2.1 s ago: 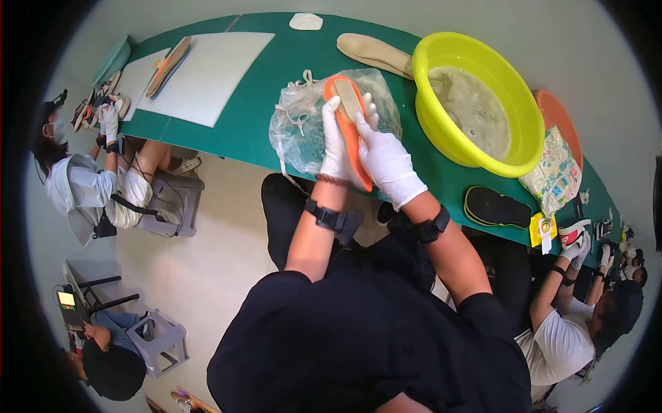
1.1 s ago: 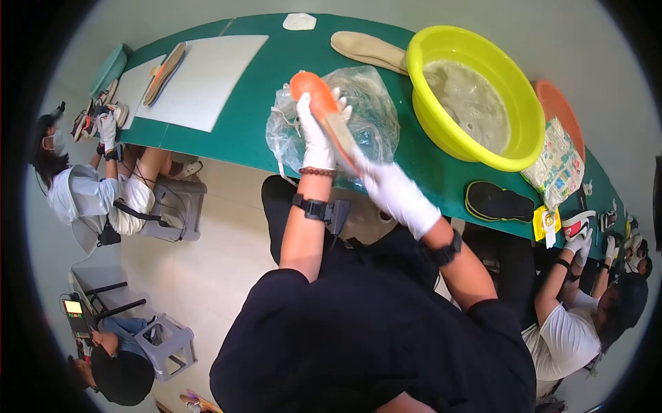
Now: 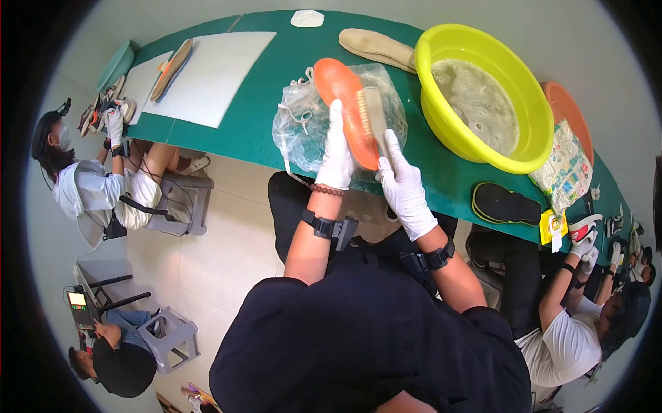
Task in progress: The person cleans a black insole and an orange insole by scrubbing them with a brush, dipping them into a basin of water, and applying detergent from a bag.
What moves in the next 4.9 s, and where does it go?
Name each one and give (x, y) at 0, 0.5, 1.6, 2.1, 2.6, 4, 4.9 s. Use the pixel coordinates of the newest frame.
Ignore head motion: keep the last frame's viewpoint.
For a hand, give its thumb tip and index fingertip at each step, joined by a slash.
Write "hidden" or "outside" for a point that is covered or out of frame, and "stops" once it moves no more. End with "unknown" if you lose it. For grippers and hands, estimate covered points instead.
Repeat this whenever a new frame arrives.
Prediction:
orange insole: (349, 114) (330, 104) (336, 97) (337, 95) (339, 95) (340, 99) (350, 100)
beige scrubbing brush: (375, 122) (353, 150) (368, 145) (362, 142) (366, 139) (362, 142) (367, 139)
left hand: (332, 103)/(359, 102) (312, 98)/(341, 100) (318, 90)/(353, 93) (318, 88)/(353, 92) (324, 88)/(356, 93) (322, 92)/(353, 97) (365, 105)/(369, 105)
right hand: (381, 163)/(388, 135) (371, 179)/(363, 156) (382, 183)/(379, 152) (374, 168)/(374, 139) (387, 176)/(379, 145) (376, 179)/(371, 149) (377, 174)/(370, 143)

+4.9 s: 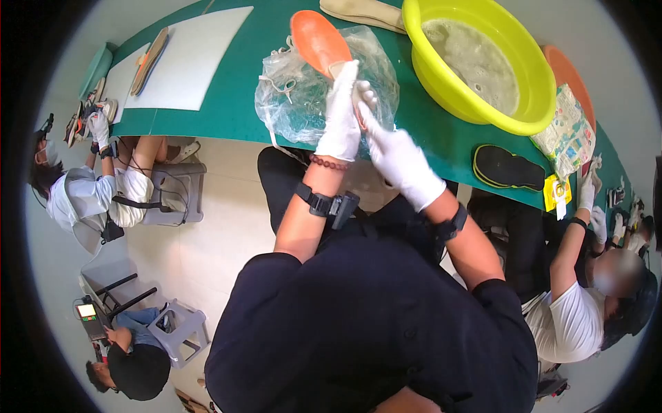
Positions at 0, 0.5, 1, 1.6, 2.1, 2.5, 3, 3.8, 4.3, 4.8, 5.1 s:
orange insole: (333, 62) (319, 60) (339, 74) (320, 82) (325, 78) (317, 83) (340, 83) (342, 89) (314, 77) (332, 101) (327, 106)
beige scrubbing brush: (355, 101) (350, 109) (398, 86) (346, 121) (348, 89) (339, 114) (343, 92) (354, 93) (347, 93) (374, 99) (342, 116)
left hand: (350, 66)/(355, 66) (327, 58)/(338, 56) (362, 86)/(364, 63) (284, 63)/(335, 59) (283, 63)/(346, 62) (284, 69)/(332, 64) (313, 71)/(357, 75) (325, 78)/(362, 84) (294, 65)/(328, 61) (284, 67)/(319, 58) (271, 64)/(312, 48)
right hand: (369, 138)/(358, 106) (373, 151)/(362, 120) (391, 129)/(411, 95) (370, 162)/(360, 130) (373, 138)/(367, 97) (362, 155)/(353, 123) (363, 137)/(354, 116) (369, 135)/(365, 106) (371, 131)/(366, 102) (383, 141)/(390, 103) (371, 148)/(361, 123)

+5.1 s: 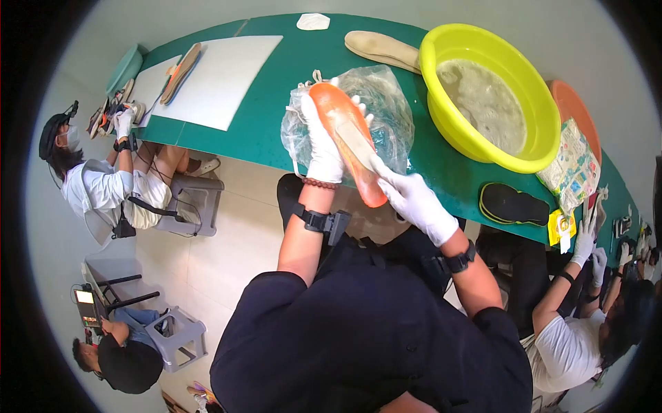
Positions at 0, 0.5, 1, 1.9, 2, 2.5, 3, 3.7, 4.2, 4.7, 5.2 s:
orange insole: (349, 142) (351, 145) (362, 143) (351, 150) (345, 147) (360, 152) (356, 156) (358, 151) (363, 157) (372, 163) (355, 151)
beige scrubbing brush: (362, 153) (346, 132) (346, 111) (344, 120) (349, 141) (356, 112) (358, 134) (357, 129) (355, 125) (362, 111) (359, 146)
left hand: (302, 99)/(338, 87) (307, 101)/(343, 90) (317, 94)/(356, 85) (315, 102)/(336, 98) (309, 99)/(332, 96) (329, 101)/(358, 97) (324, 95)/(351, 90) (324, 93)/(343, 88) (327, 101)/(351, 96) (342, 99)/(366, 97) (322, 90)/(339, 83)
right hand: (386, 183)/(378, 160) (365, 163)/(357, 146) (362, 141)/(354, 128) (365, 157)/(359, 125) (367, 171)/(361, 140) (373, 155)/(369, 133) (370, 166)/(363, 144) (372, 161)/(368, 138) (370, 160)/(370, 156) (372, 144)/(367, 128) (374, 175)/(363, 156)

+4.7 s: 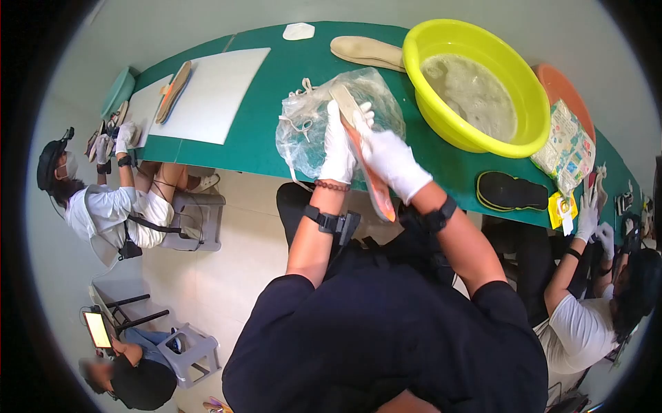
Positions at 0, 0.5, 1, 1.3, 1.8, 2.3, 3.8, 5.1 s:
orange insole: (366, 163) (349, 153) (342, 142) (357, 141) (354, 140) (386, 45) hidden (475, 76)
beige scrubbing brush: (352, 114) (352, 148) (389, 150) (390, 139) (398, 140) (423, 175) (438, 172) (440, 171)
left hand: (331, 104)/(355, 99) (311, 97)/(327, 88) (294, 97)/(308, 90) (319, 95)/(339, 87) (320, 117)/(359, 109) (384, 30)/(388, 19) (425, 108)/(426, 108) (479, 74)/(470, 73)
right hand: (364, 145)/(359, 130) (368, 174)/(356, 157) (403, 172)/(399, 145) (386, 173)/(397, 145) (392, 176)/(405, 146) (429, 210)/(430, 183) (450, 203)/(444, 179) (445, 204)/(445, 178)

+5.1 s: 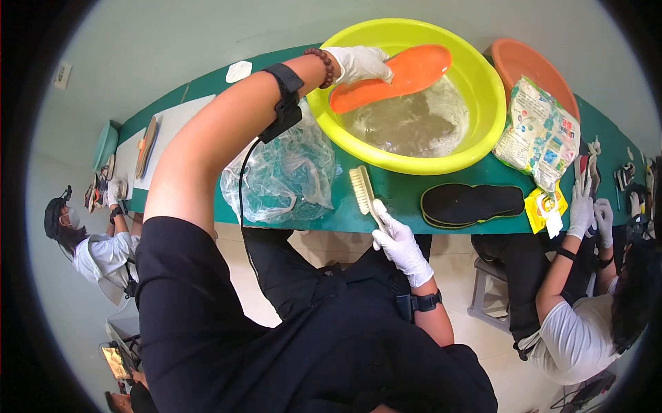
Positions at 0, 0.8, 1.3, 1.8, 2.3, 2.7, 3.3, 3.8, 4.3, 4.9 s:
orange insole: (393, 81) (419, 115) (422, 123) (395, 74) (393, 93) (393, 112) (408, 98) (380, 82) (372, 73) (339, 93)
left hand: (394, 78)/(390, 78) (388, 125)/(438, 116) (410, 111)/(415, 114) (392, 74)/(384, 73) (389, 98)/(408, 82) (387, 135)/(407, 78) (399, 99)/(406, 99) (381, 71)/(382, 73) (385, 72)/(377, 64) (318, 102)/(338, 81)

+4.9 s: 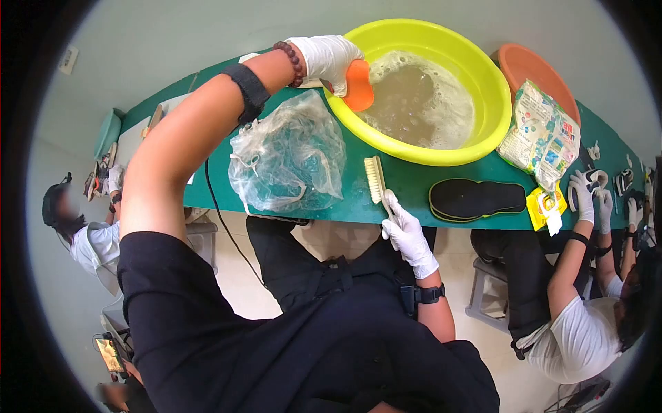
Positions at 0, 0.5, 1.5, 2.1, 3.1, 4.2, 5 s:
orange insole: (357, 85) (358, 66) (399, 56) (419, 82) hidden (269, 166) (266, 169)
beige scrubbing brush: (380, 188) (379, 189) (435, 36) (444, 43) (232, 93) (338, 150) (329, 178)
left hand: (337, 92)/(356, 73) (351, 67)/(363, 60) (394, 34)/(395, 47) (422, 53)/(420, 78) (253, 146)/(271, 124) (190, 180)/(229, 167) (233, 157)/(271, 140)
right hand: (385, 225)/(388, 196) (386, 225)/(389, 196) (425, 44)/(410, 61) (424, 55)/(416, 68) (257, 125)/(252, 112) (317, 180)/(323, 174) (331, 209)/(338, 178)

